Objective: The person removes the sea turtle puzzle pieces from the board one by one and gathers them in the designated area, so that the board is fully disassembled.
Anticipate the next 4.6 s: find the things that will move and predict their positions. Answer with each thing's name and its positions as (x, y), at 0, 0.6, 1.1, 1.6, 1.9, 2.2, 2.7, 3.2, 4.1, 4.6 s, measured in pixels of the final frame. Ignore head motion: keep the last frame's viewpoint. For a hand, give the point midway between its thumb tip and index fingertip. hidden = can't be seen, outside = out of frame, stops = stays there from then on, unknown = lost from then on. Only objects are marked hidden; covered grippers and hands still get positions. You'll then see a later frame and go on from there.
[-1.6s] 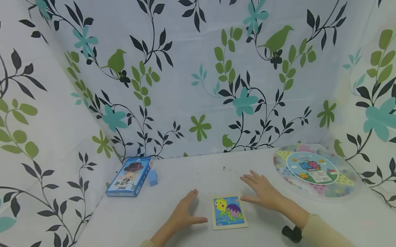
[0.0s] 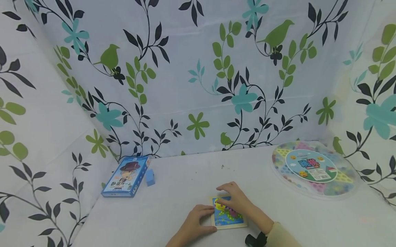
right hand: (213, 194) (214, 199) (213, 200) (212, 200) (213, 200) (212, 200) (211, 200) (209, 201) (208, 198) (210, 201)

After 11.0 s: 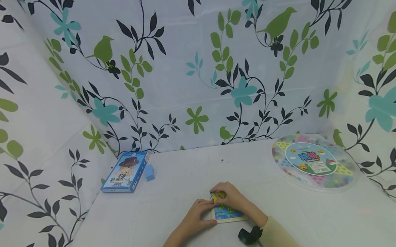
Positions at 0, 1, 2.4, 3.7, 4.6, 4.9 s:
puzzle piece with yellow turtle face: (217, 196) (223, 193) (244, 190) (251, 184) stops
right hand: (208, 197) (217, 193) (238, 190) (245, 184) (245, 182) (245, 180)

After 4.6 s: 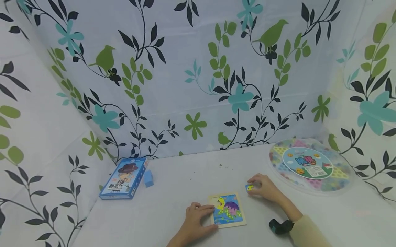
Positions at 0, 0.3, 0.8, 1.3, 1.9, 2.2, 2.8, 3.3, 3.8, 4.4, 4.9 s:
left hand: (213, 216) (215, 214) (223, 218) stops
right hand: (244, 187) (243, 185) (232, 184) (222, 191) (218, 197) (216, 199) stops

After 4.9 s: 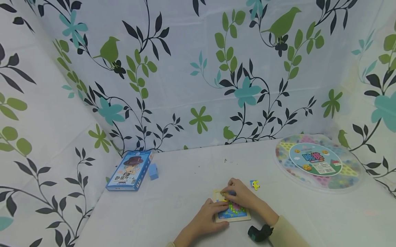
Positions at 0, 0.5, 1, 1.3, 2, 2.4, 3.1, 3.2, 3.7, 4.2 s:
blue puzzle piece with yellow tab: (230, 194) (229, 193) (230, 191) (236, 186) (253, 182) (260, 181) (268, 180) stops
right hand: (220, 194) (220, 192) (222, 191) (228, 186) (245, 183) (252, 181) (261, 180) stops

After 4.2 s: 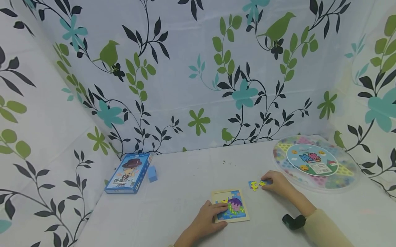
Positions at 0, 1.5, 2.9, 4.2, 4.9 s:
right hand: (257, 183) (238, 180) (230, 190) (227, 195) (229, 192)

